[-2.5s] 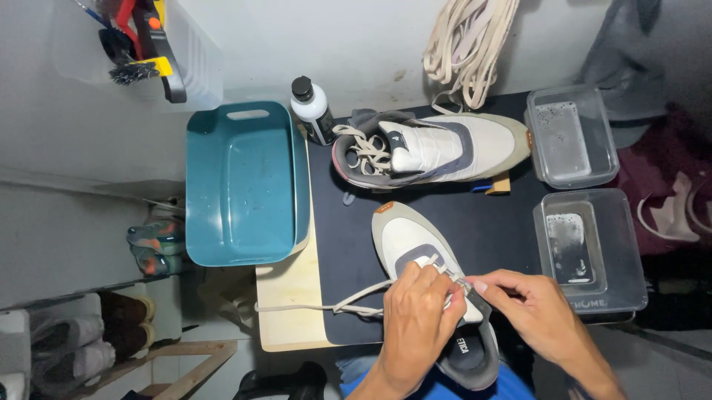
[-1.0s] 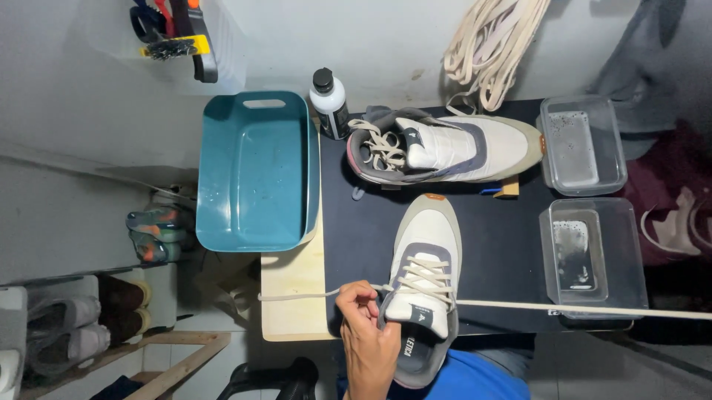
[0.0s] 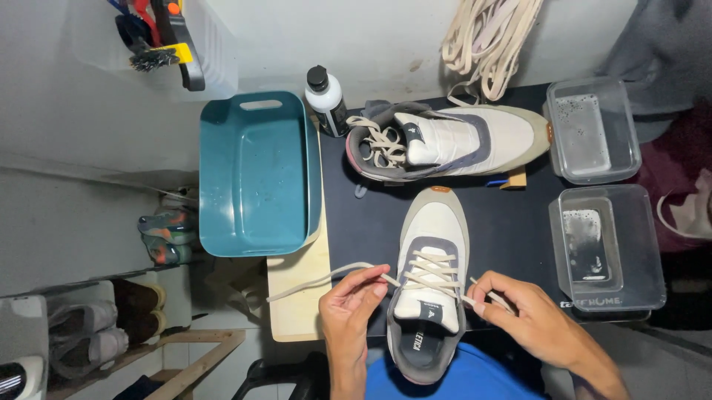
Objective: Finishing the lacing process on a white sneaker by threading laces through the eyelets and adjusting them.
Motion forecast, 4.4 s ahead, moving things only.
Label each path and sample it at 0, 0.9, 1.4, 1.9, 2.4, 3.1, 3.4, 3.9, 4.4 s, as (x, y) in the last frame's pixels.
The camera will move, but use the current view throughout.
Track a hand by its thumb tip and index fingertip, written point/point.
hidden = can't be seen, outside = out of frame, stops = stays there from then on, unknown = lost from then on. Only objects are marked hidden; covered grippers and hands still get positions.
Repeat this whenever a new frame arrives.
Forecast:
cream flat shoelace: (431, 278) (433, 272) (433, 266) (431, 268) (429, 269) (422, 265) (422, 265) (417, 271) (413, 281)
right hand: (477, 303)/(478, 313) (107, 328)/(107, 306) unknown

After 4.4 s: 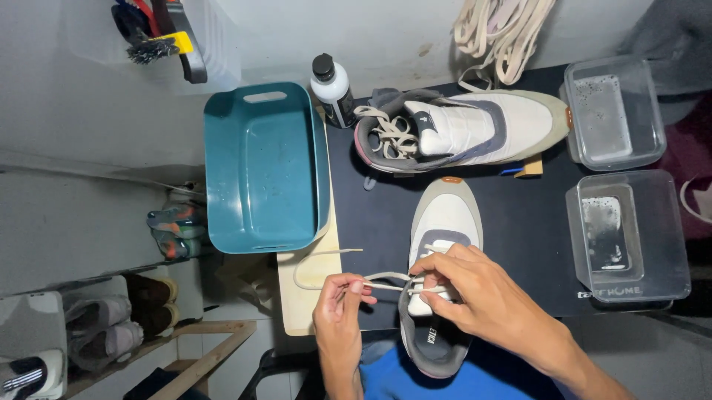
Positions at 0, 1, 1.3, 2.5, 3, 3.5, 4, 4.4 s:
cream flat shoelace: (421, 280) (432, 274) (432, 276) hidden (434, 275) stops
left hand: (357, 281)/(364, 283) (309, 299)/(305, 289) (384, 300)/(391, 300) unknown
right hand: (425, 294)/(415, 276) (459, 310)/(457, 281) (458, 308)/(465, 294) (467, 314)/(465, 307) (472, 318)/(462, 305) (476, 320)/(463, 304) (477, 319)/(462, 301) (474, 324)/(465, 304)

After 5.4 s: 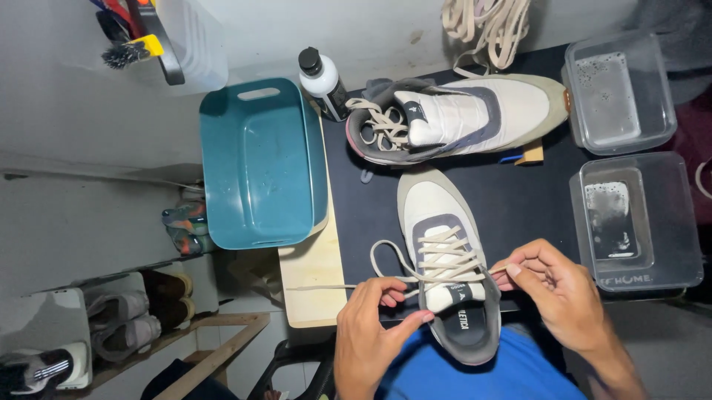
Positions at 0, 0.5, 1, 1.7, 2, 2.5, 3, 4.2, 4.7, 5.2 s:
white and grey sneaker: (447, 264) (440, 261) (419, 247) (423, 249) (419, 251) (418, 252) (419, 251) (417, 241) (426, 239) (423, 243)
cream flat shoelace: (445, 261) (438, 254) (418, 248) (427, 244) (426, 243) (425, 245) (427, 243) (420, 241) (429, 238) (437, 235)
left hand: (431, 314)/(404, 293) (403, 293)/(399, 283) (369, 244)/(367, 236) (373, 229)/(370, 221) (370, 228)/(367, 221) (371, 227)/(370, 225) (371, 228)/(368, 225) (363, 232)/(366, 224) (369, 235)/(373, 235) (371, 244)/(379, 235)
right hand: (512, 269)/(508, 270) (497, 288)/(484, 278) (429, 295)/(433, 303) (448, 340)/(458, 345) (439, 307)/(434, 293) (423, 332)/(441, 337) (429, 301)/(427, 295) (702, 323)/(677, 347) unknown

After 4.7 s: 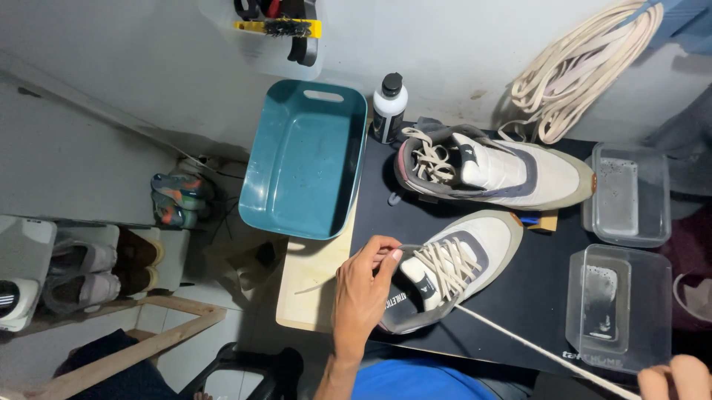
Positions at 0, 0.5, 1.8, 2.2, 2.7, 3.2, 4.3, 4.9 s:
cream flat shoelace: (442, 271) (446, 271) (441, 264) (440, 262) (440, 261) (429, 271) (428, 264) (428, 262)
left hand: (397, 252)/(398, 253) (398, 260)/(405, 255) (405, 278)/(411, 268) (402, 274)/(410, 269) (404, 269)/(411, 268) (349, 250)/(359, 249) (386, 280)/(395, 267) (401, 276)/(407, 268)

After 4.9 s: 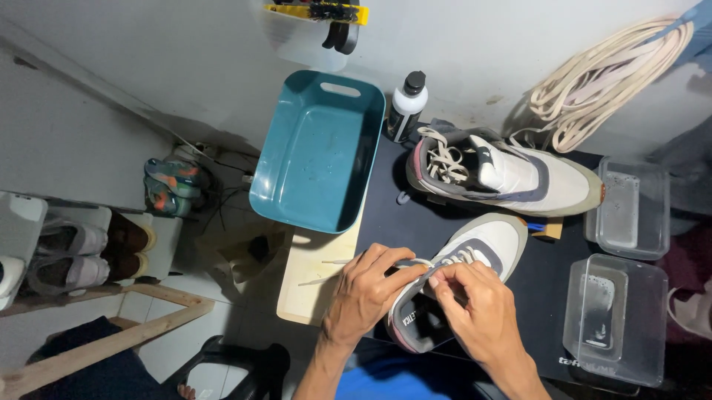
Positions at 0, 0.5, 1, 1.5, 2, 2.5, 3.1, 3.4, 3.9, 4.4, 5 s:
white and grey sneaker: (456, 278) (455, 277) (455, 282) (455, 282) (455, 282) (455, 283) (469, 282) (478, 277) (478, 277) (470, 277) (470, 275)
cream flat shoelace: (445, 262) (442, 264) (449, 278) (429, 272) (435, 272) (458, 271) (484, 271) (518, 285) (554, 314) (483, 275) (469, 276)
left hand: (417, 275)/(424, 267) (415, 270)/(413, 272) (385, 250)/(367, 274) (335, 286)/(317, 297) (385, 282)/(395, 276) (415, 281)/(405, 271) (478, 262)/(472, 258) (539, 290)/(541, 289) (601, 330)/(576, 325) (447, 272)/(447, 273) (459, 310)/(459, 311)
right hand: (438, 281)/(437, 287) (436, 281)/(435, 295) (482, 270)/(466, 266) (437, 256)/(429, 242) (428, 269)/(425, 235) (480, 229)/(485, 202) (630, 268)/(618, 259) (615, 305)/(617, 296) (590, 346)/(594, 329) (462, 331)/(488, 328) (470, 336)/(492, 320)

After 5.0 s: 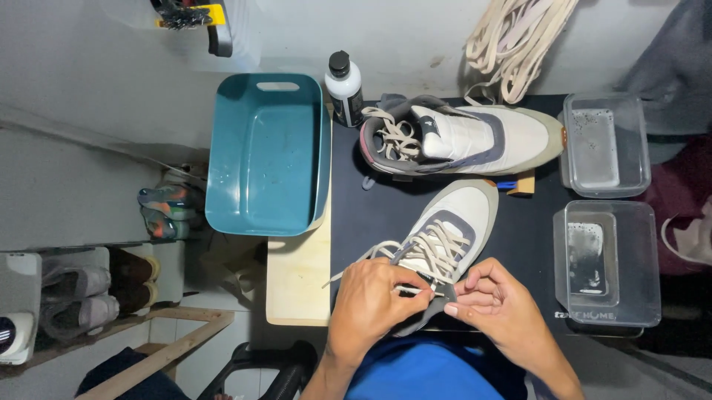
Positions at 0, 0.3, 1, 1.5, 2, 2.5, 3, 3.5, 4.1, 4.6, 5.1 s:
white and grey sneaker: (437, 251) (437, 250) (437, 250) (437, 249) (435, 248) (438, 248) (441, 253) (437, 257) (436, 258) (440, 259) (452, 263)
cream flat shoelace: (433, 253) (433, 252) (431, 252) (432, 251) (430, 250) (434, 251) (438, 256) (437, 264) (434, 263) (440, 258) (449, 261)
left hand: (426, 289)/(428, 290) (430, 290)/(430, 291) (434, 286)/(418, 302) (433, 288)/(426, 296) (433, 287)/(434, 290) (439, 292)/(439, 294) (433, 301)/(413, 282) (399, 287)/(384, 235) (404, 277)/(401, 244) (401, 282)/(407, 253) (432, 307)/(419, 262)
right hand: (449, 311)/(470, 291) (445, 313)/(470, 292) (449, 307)/(451, 292) (448, 307)/(451, 293) (445, 307)/(447, 294) (445, 306)/(450, 296) (472, 307)/(471, 304) (622, 307)/(625, 298) (437, 322)/(461, 295) (472, 304)/(490, 295) (457, 294)/(458, 285)

